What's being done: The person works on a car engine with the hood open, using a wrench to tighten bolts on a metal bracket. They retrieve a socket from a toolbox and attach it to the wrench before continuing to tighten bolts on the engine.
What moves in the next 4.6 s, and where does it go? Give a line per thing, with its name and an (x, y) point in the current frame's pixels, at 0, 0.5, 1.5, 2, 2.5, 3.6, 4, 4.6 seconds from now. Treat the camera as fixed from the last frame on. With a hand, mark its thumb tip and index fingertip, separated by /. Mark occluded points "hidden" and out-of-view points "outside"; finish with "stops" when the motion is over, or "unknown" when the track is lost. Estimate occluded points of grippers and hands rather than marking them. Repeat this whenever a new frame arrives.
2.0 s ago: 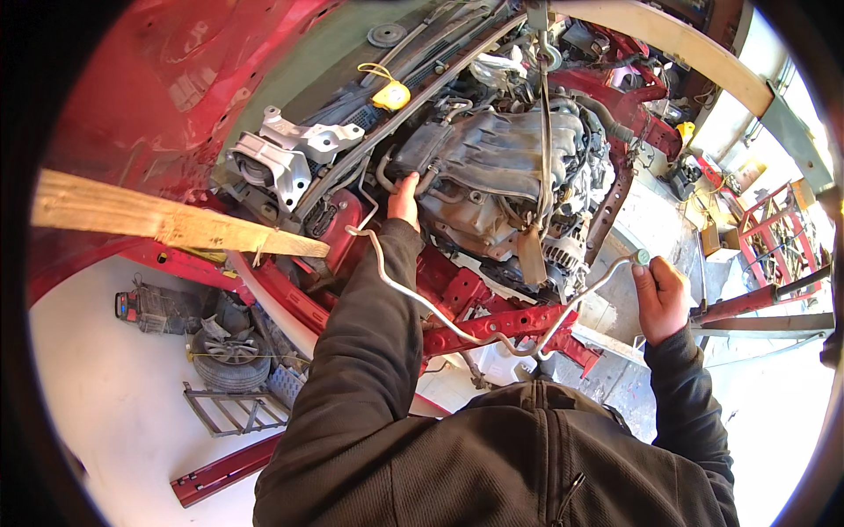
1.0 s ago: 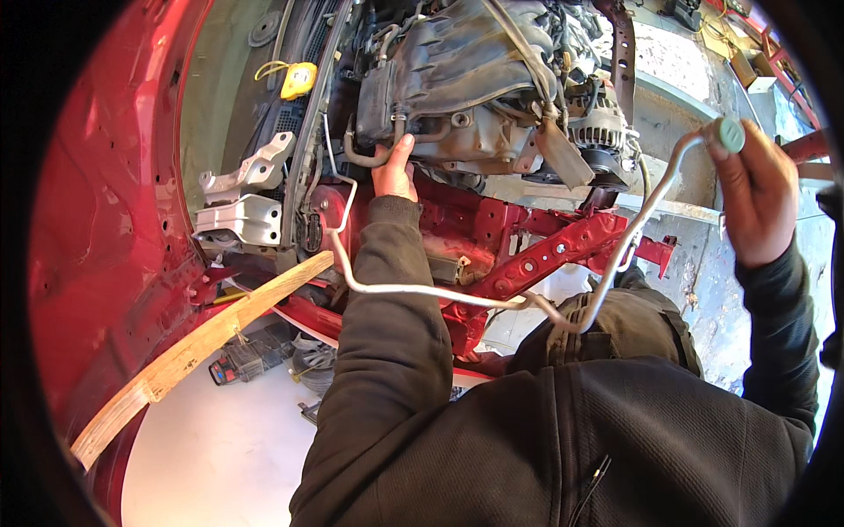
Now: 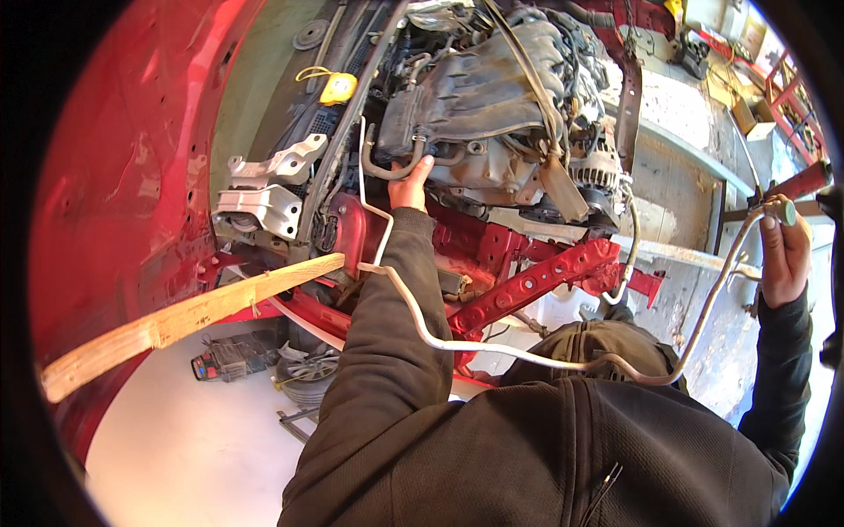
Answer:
bent metal pipe with green cap: (494, 348) (667, 274) (734, 263) (774, 193) (720, 217) (707, 179) (695, 214) (699, 191)
left hand: (427, 158)/(403, 159) (423, 151)/(425, 147) (410, 141)/(422, 154) (458, 152)/(449, 170) (467, 156)/(450, 185) (462, 161)/(444, 179) (453, 163)/(434, 175) (449, 158)/(430, 166)
right hand: (765, 219)/(760, 213) (830, 215)/(831, 238) (819, 371)/(810, 376) (823, 375)/(819, 367) (821, 348)/(812, 364) (821, 277)/(815, 292) (815, 300)/(807, 307) (818, 296)/(810, 307)

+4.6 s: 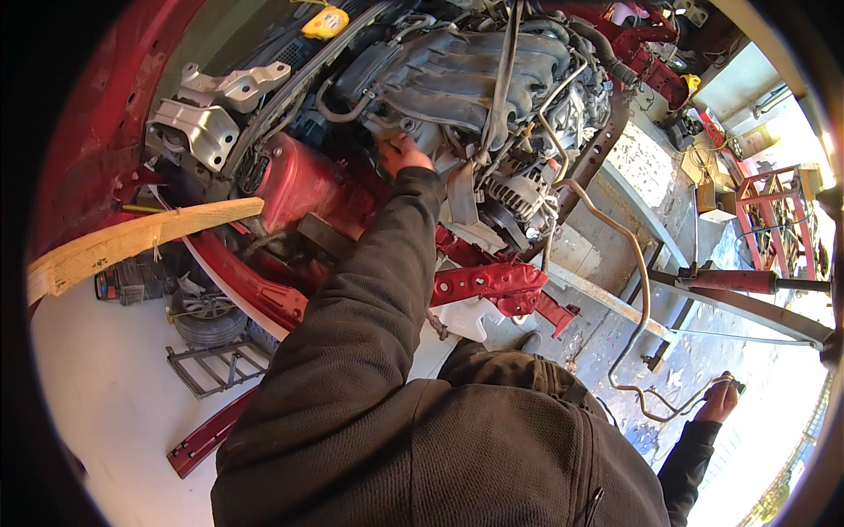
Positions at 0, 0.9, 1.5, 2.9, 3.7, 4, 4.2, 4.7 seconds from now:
bent metal pipe with green cap: (636, 246) (645, 233) (653, 214) (701, 201) (701, 221) (705, 226) (714, 225) (699, 216)
grey car engine: (472, 103) (476, 102) (486, 98) (492, 91) (484, 92) stops
left hand: (401, 131)/(379, 132) (409, 135)/(384, 142) (420, 137)/(395, 142) (427, 133)/(396, 143) (437, 140)/(417, 129) (448, 232)/(442, 192) (339, 202)/(336, 183) (308, 189)/(284, 164)
right hand: (727, 378)/(715, 385) (731, 369)/(719, 375) (740, 359)/(736, 363) (747, 390)/(742, 387) (734, 407)/(725, 405) (730, 407)/(719, 408) (732, 406)/(725, 401) (733, 395)/(725, 389)

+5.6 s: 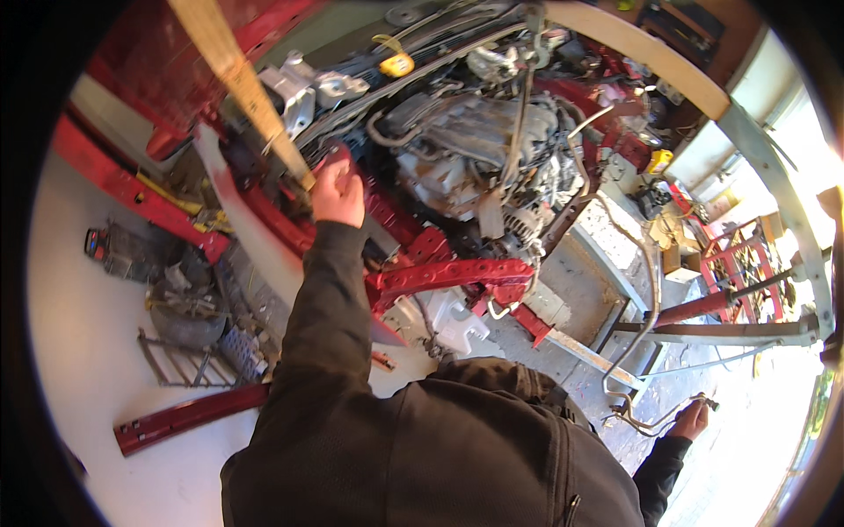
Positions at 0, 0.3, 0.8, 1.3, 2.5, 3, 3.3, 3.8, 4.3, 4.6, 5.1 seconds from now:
bent metal pipe with green cap: (648, 256) (613, 273) (595, 343) (595, 431) (595, 506) outside outside outside outside outside hidden
left hand: (352, 176)/(347, 164) (393, 191)/(392, 179) (524, 369)/(542, 358) (520, 386)/(523, 385) (645, 382)/(642, 374) (613, 433)/(609, 428) (603, 450)/(604, 443) (601, 461)/(602, 452) (593, 466)/(593, 460) (581, 466)/(581, 460) (555, 444)/(554, 437)
right hand: (700, 400)/(690, 401) (696, 410)/(682, 415) (648, 494)/(638, 500) outside outside outside outside (433, 524)/(428, 523) (461, 505)/(456, 501) (479, 508)/(472, 505) outside

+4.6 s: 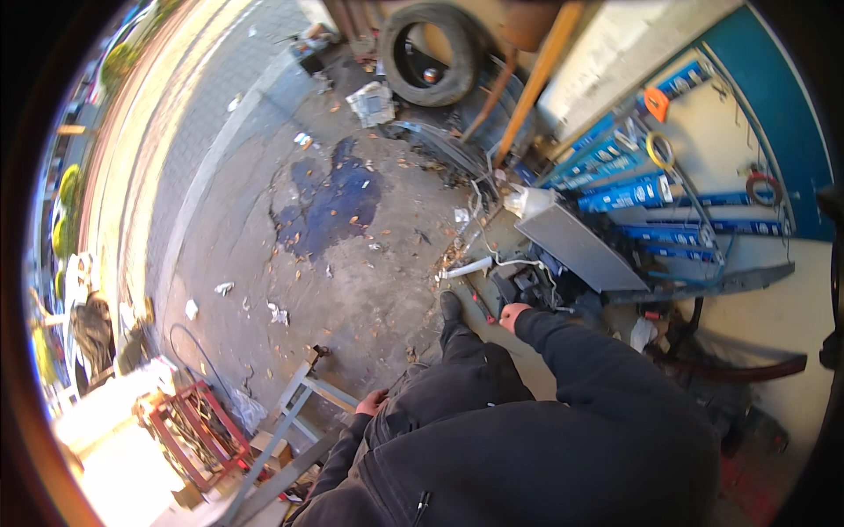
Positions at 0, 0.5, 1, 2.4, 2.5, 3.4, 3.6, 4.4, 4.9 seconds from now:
left hand: (389, 399)/(384, 390) (425, 423)/(424, 417) (451, 503)/(452, 501) outside outside outside outside outside outside
right hand: (499, 322)/(504, 320) (483, 240)/(483, 232) (327, 391)/(325, 386) outside outside outside outside outside outside

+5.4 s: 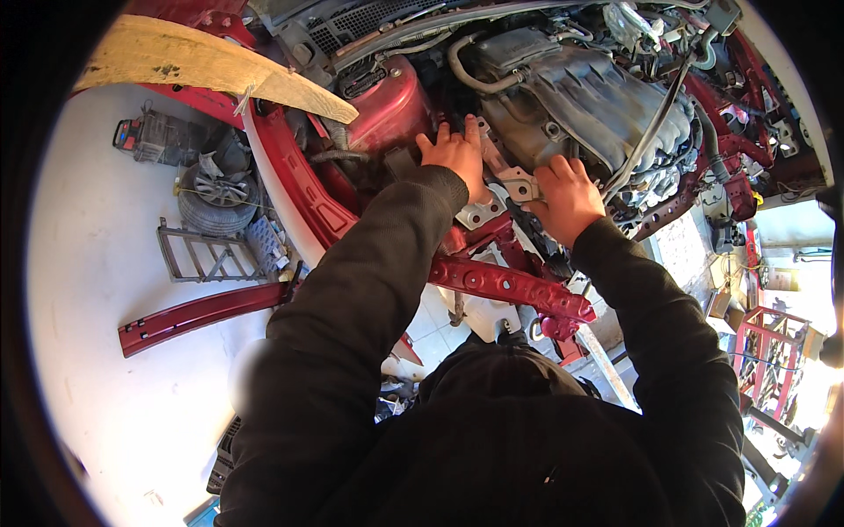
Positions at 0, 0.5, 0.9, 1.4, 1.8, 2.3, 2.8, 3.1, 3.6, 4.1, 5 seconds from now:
silver engine mount bracket: (498, 182) (507, 188) (504, 185) (508, 187) (512, 184) (518, 186) (519, 180) (523, 182) stops
long steel bolt: hidden outside outside (481, 58) (576, 154) (586, 171) (585, 164) (585, 168) (580, 177) stops
left hand: (481, 197)/(466, 117) (488, 198)/(471, 122) (484, 200)/(471, 123) (485, 196)/(472, 122) (485, 191)/(473, 120) (494, 193)/(478, 122) (494, 187)/(472, 119) (500, 189)/(478, 122) (502, 195)/(482, 128) stops
right hand: (533, 207)/(539, 178) (501, 99)/(499, 72) outside outside (575, 149)/(574, 134) (593, 165)/(592, 149) (594, 158)/(593, 142) (591, 169)/(589, 151) (589, 183)/(594, 174) stops

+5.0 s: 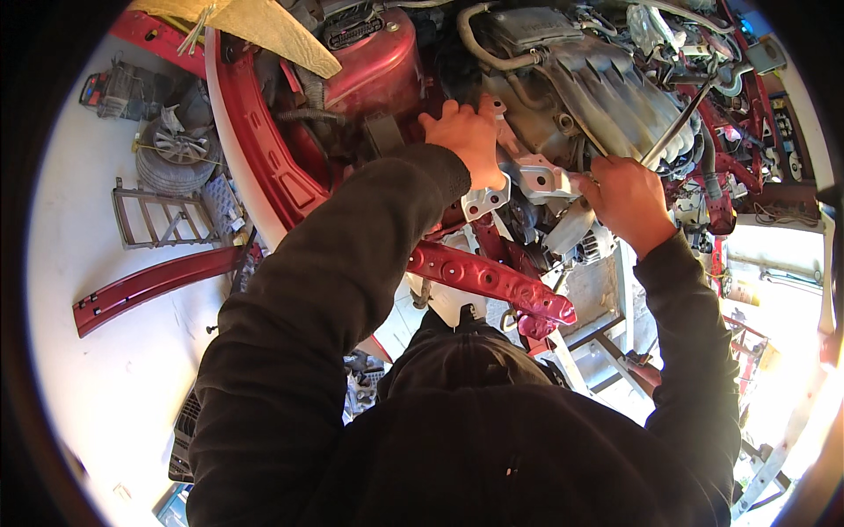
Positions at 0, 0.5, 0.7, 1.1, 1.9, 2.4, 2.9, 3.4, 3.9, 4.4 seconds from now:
left hand: (490, 180)/(479, 101) (489, 179)/(474, 112) (490, 181)/(474, 118) (498, 171)/(477, 121) stops

